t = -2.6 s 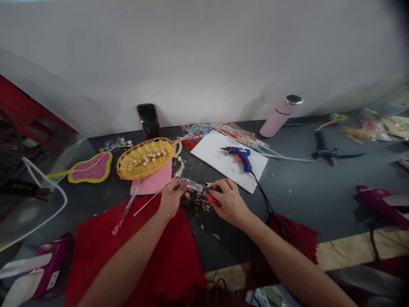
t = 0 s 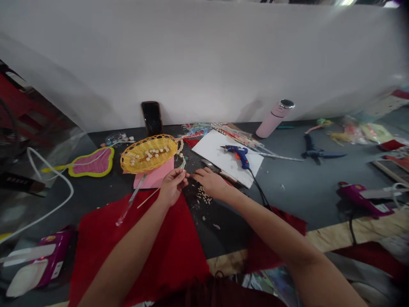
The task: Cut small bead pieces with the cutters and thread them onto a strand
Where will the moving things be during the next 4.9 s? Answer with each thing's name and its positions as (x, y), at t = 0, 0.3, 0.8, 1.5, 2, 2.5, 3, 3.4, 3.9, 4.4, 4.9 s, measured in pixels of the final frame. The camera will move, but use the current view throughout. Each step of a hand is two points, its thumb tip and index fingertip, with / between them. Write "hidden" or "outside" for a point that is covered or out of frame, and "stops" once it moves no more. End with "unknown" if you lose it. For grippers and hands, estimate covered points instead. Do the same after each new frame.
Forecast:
short pale wooden piece: (185, 172) (186, 173) (188, 171) (202, 183) (203, 187) (202, 191) (204, 191) stops
left hand: (186, 173)/(185, 172) (186, 173)/(185, 173) (188, 174)/(187, 173) (203, 185)/(203, 187) (206, 190)/(205, 192) (206, 195)/(204, 199) (205, 194)/(205, 193) (208, 191)/(205, 195) (207, 192)/(205, 194) (206, 193)/(204, 196) (208, 194)/(206, 193)
right hand: (202, 181)/(191, 178) (210, 181)/(202, 181) (212, 188)/(204, 185) (211, 186)/(207, 188) (210, 187)/(206, 190) (208, 194)/(203, 192) (209, 190)/(205, 189) (209, 191)/(204, 190) (208, 190)/(207, 191) (208, 192)/(205, 192) (210, 187)/(210, 191)

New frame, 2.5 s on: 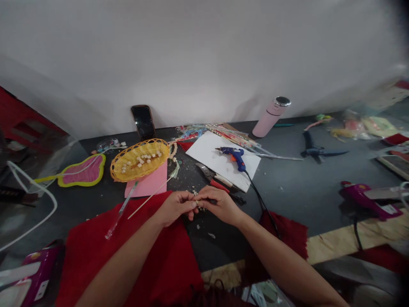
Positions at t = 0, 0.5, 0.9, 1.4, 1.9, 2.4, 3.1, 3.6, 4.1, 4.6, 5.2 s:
short pale wooden piece: (194, 199) (196, 199) (196, 198) (196, 198) (196, 198) (198, 198) (198, 197) (197, 196) (197, 195) (194, 190) (180, 179)
left hand: (198, 203)/(197, 207) (197, 202)/(198, 201) (199, 200)/(197, 203) (199, 200)/(197, 202) (198, 201)/(197, 204) (200, 202)/(199, 200) (201, 202)/(200, 200) (199, 198)/(199, 198) (198, 199)/(198, 200) (193, 192)/(193, 196) (180, 181)/(180, 183)
right hand: (200, 202)/(194, 200) (200, 198)/(197, 197) (200, 199)/(196, 198) (200, 198)/(199, 199) (200, 200)/(197, 200) (202, 194)/(203, 198) (202, 194)/(204, 199) (200, 195)/(201, 199) (200, 195)/(201, 199) (203, 192)/(200, 194) (211, 189)/(217, 183)

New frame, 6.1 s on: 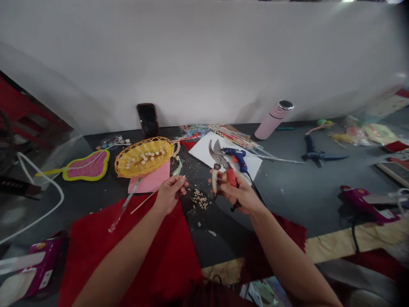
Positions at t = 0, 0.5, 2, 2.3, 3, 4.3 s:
red-handled metal cutters: (222, 165) (201, 183) (195, 189) (197, 191) (201, 184) (199, 191)
right hand: (223, 187)/(222, 180) (215, 197)/(205, 189) (206, 202)/(200, 181) (208, 203)/(198, 183) (213, 198)/(204, 177) (211, 202)/(199, 182)

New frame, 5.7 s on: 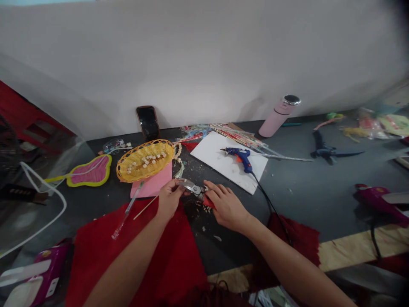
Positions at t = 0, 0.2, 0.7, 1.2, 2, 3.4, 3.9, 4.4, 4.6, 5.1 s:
right hand: (216, 206)/(205, 195) (216, 207)/(205, 196) (216, 207)/(209, 206) (217, 207)/(205, 198) (215, 205)/(207, 201) (216, 207)/(209, 205) (215, 206)/(208, 202) (216, 208)/(205, 198) (217, 208)/(207, 203) (215, 206)/(205, 199)

